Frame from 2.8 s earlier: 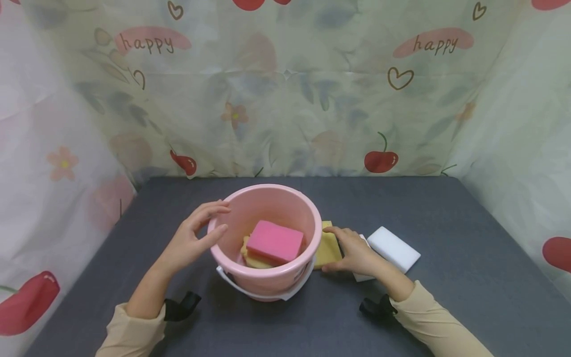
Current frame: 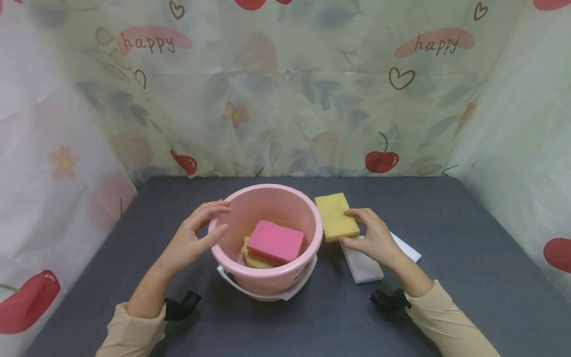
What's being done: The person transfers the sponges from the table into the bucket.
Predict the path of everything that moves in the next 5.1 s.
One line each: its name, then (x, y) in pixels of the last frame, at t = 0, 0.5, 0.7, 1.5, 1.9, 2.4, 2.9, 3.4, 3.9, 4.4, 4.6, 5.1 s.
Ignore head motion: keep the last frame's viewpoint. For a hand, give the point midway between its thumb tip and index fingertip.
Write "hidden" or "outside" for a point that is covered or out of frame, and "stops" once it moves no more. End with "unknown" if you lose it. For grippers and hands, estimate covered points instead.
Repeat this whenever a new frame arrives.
yellow sponge: (336, 217) (345, 203) (346, 200) (347, 187) (339, 185) (320, 190) (306, 197) (294, 206) (285, 212) (281, 215) (281, 215) (279, 236)
right hand: (341, 225) (349, 213) (351, 209) (353, 199) (347, 197) (331, 204) (318, 210) (305, 217) (297, 222) (292, 222) stops

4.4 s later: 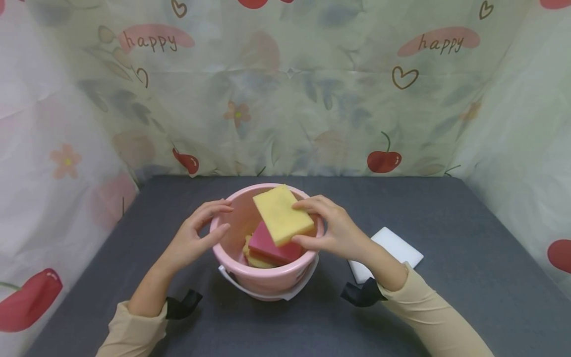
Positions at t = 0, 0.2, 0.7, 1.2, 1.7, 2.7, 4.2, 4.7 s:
yellow sponge: (283, 215) (283, 215) (281, 236) stops
white sponge: (397, 248) (397, 248) (397, 248) (397, 248) (397, 248) (397, 248) (392, 232) (391, 225)
right hand: (294, 222) (293, 223) (293, 225) (319, 212) (356, 206) (380, 235) (382, 219) (383, 213)

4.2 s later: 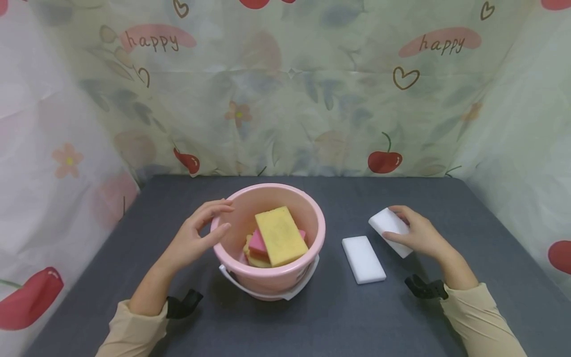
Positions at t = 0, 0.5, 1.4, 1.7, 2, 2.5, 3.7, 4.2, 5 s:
white sponge: (393, 231) (391, 225) (386, 214) (383, 211) (380, 207) (374, 205) (349, 201) (332, 203) (300, 210)
right hand: (382, 220) (383, 214) (379, 202) (376, 199) (373, 196) (368, 194) (343, 190) (328, 191) (297, 199)

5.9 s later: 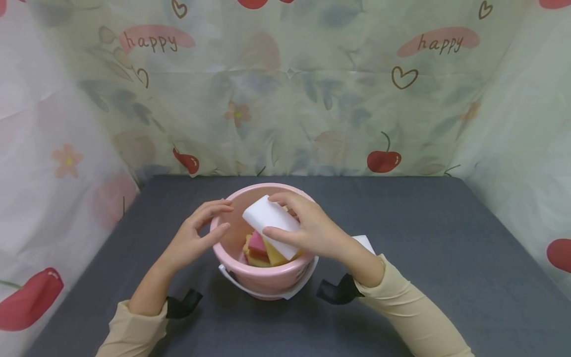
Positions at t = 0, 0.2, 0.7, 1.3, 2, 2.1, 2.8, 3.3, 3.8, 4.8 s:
white sponge: (273, 225) (268, 228) (261, 235) (256, 239) (255, 246) stops
white sponge: (364, 245) (364, 245) (364, 245) (364, 245) (364, 245) (364, 245) (364, 245) (364, 245) (360, 257) (360, 242)
right hand: (269, 215) (264, 217) (256, 224) (251, 227) (283, 210) (294, 206) (343, 215) (353, 235) (352, 250) (359, 239)

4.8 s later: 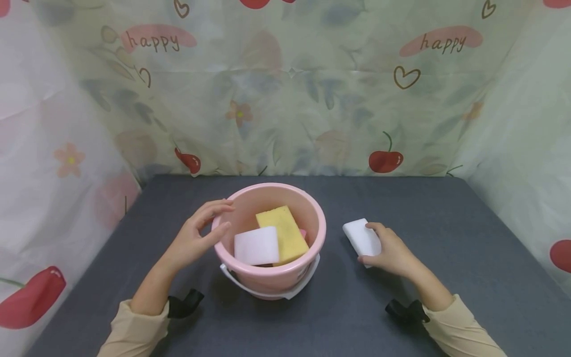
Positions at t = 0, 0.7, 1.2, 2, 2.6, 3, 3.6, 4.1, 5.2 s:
white sponge: (363, 242) (364, 230) (364, 220) (362, 206) (357, 198) (344, 192) (322, 195) (308, 196) hidden
right hand: (361, 239) (363, 230) (363, 220) (360, 208) (354, 200) (343, 197) (324, 199) (308, 202) unknown

